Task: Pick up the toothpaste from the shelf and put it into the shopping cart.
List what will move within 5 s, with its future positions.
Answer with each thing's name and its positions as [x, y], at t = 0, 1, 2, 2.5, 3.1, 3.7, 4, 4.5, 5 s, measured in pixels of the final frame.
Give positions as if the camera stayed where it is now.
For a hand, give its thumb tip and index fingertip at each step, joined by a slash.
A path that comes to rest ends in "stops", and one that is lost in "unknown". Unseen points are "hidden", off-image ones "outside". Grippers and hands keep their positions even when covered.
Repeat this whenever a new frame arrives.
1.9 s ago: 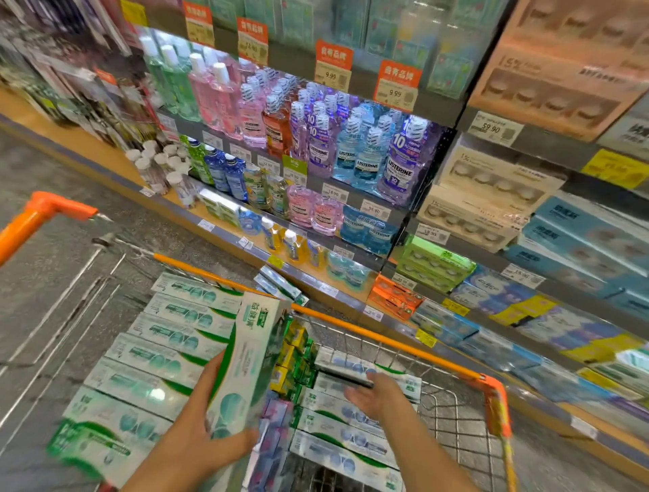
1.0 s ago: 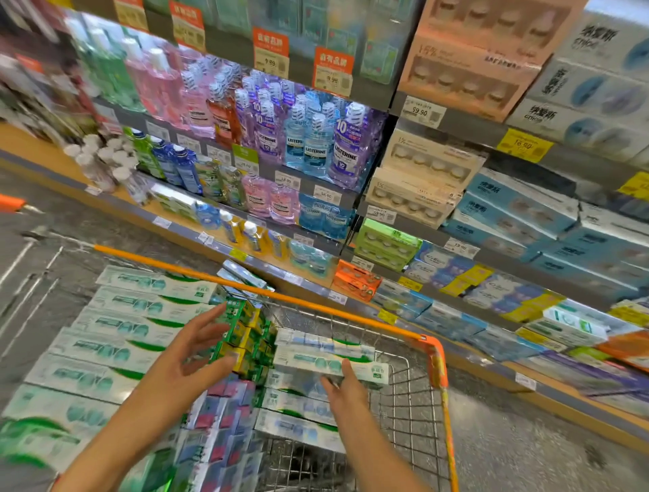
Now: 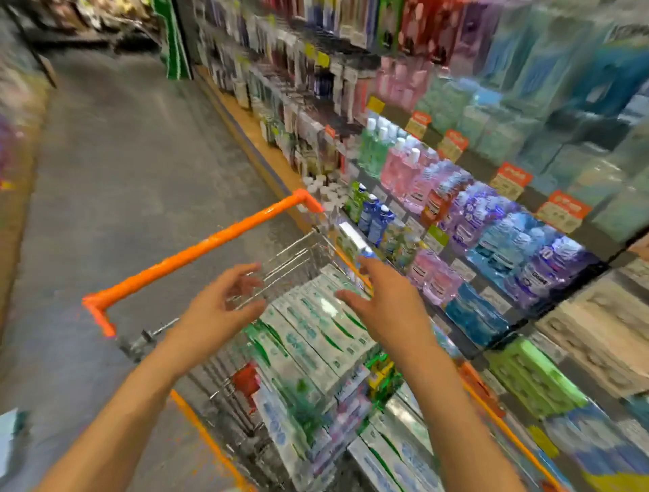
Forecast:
white-green toothpaste box with blue circles: hidden [2, 446] [2, 446] [2, 446] [2, 446] [2, 446] [2, 446] [9, 441] outside
left hand: [278, 305]/[271, 266] outside outside outside outside [10, 448]/outside [22, 446]/outside outside outside
right hand: [334, 285]/[353, 250] outside outside outside outside [12, 431]/outside [13, 435]/outside [9, 427]/outside outside

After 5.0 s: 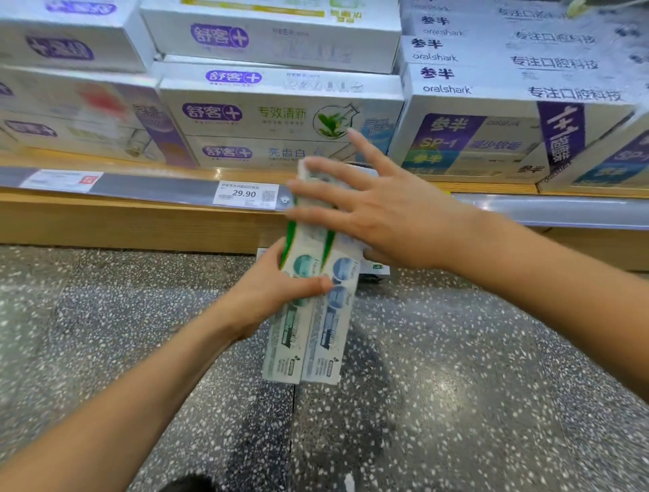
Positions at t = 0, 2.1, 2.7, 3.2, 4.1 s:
white-green toothpaste box with blue circles: [371, 270] [305, 223] hidden hidden hidden
white-green toothpaste box with teal circles: [296, 279] [245, 274] hidden hidden hidden
white-green toothpaste box with blue circles: [338, 284] [347, 371] hidden hidden hidden
left hand: [340, 298]/[322, 260] [279, 243]/[305, 233] unknown
right hand: [350, 235]/[295, 196] [232, 184]/[265, 139] unknown

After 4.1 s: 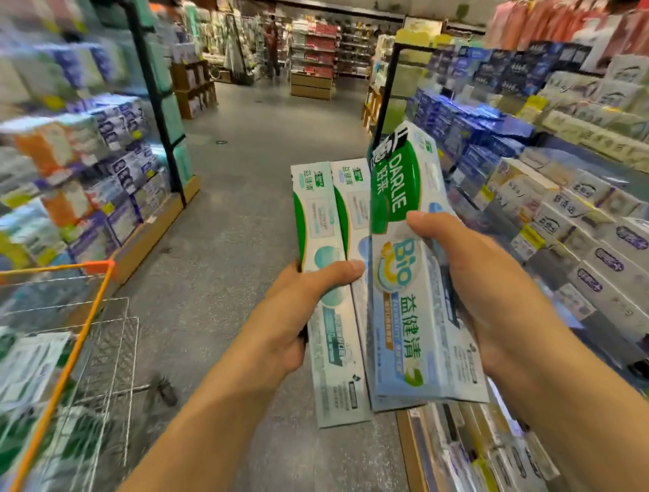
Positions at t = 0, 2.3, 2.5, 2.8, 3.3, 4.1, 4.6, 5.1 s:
white-green toothpaste box with blue circles: [421, 269] outside outside stops
white-green toothpaste box with teal circles: [329, 294] hidden outside outside hidden hidden outside outside
white-green toothpaste box with blue circles: [360, 279] hidden outside outside [3, 344] [7, 365] outside outside
right hand: [401, 214]/[377, 224] outside outside outside outside/[3, 346] outside/[16, 364] outside outside

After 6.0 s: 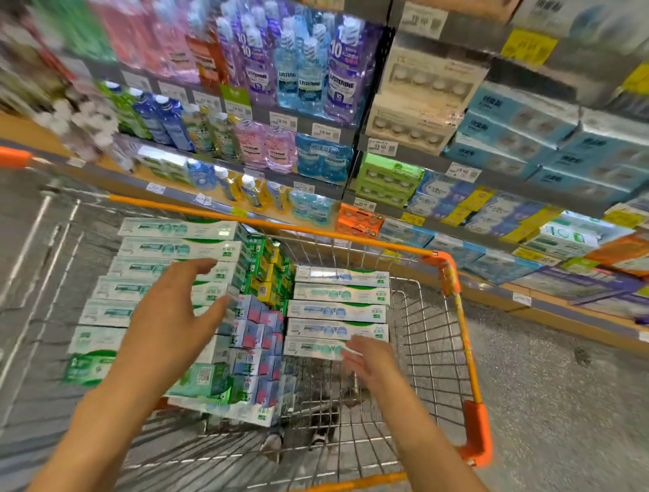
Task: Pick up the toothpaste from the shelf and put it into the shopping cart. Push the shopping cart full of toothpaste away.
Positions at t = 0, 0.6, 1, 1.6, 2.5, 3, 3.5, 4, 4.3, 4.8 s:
left hand: [225, 295]/[215, 257] [49, 356]/[53, 301] outside outside outside outside outside outside outside outside
right hand: [350, 344]/[349, 342] [191, 365]/[230, 318] outside unknown

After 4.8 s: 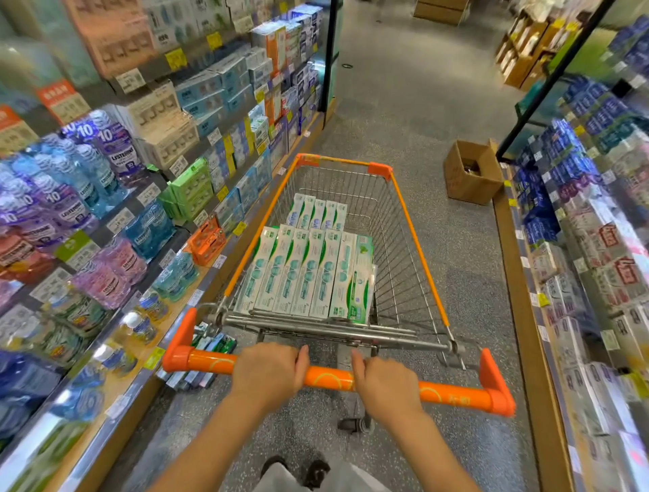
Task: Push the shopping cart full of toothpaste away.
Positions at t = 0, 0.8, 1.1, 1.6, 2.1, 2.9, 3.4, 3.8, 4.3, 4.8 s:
left hand: [304, 348]/[282, 380] [364, 380]/[358, 376] [413, 400]/[407, 389] [492, 431]/[471, 432] [356, 362]/[349, 360] [60, 328]/[64, 324] [148, 351]/[150, 350] [166, 352]/[165, 353] [171, 355]/[163, 348] [180, 363]/[182, 351]
right hand: [349, 349]/[366, 384] [423, 400]/[437, 444] [475, 422]/[493, 471] [556, 452]/outside [441, 356]/[446, 344] [131, 285]/[137, 281] [183, 329]/[182, 323] [192, 342]/[184, 340] [188, 339]/[179, 339] [175, 340]/[165, 328]

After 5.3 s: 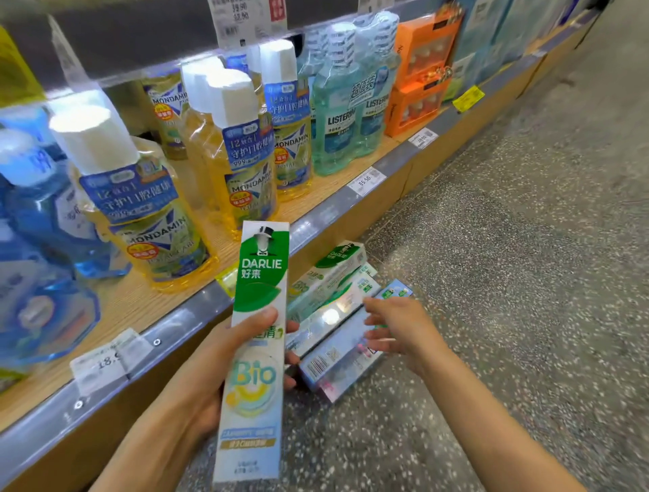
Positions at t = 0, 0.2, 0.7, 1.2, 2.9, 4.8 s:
white-green Darlie Bio toothpaste box: [256, 350] [265, 355] [268, 361] [264, 339] [240, 336] hidden
white-green Darlie Bio toothpaste box: [333, 313] [333, 313] [332, 298] [333, 320] [301, 311] hidden
light blue toothpaste box: [352, 335] [352, 335] [352, 335] hidden [415, 292] hidden
left hand: [298, 331]/[299, 326] [289, 327]/[303, 327] [264, 301]/[303, 312] [294, 316]/[294, 296] [329, 371]/[327, 320] unknown
right hand: [361, 298]/[361, 310] [360, 311]/[369, 326] [332, 316]/[301, 300] [376, 283]/[327, 268] [375, 283]/[378, 283] unknown

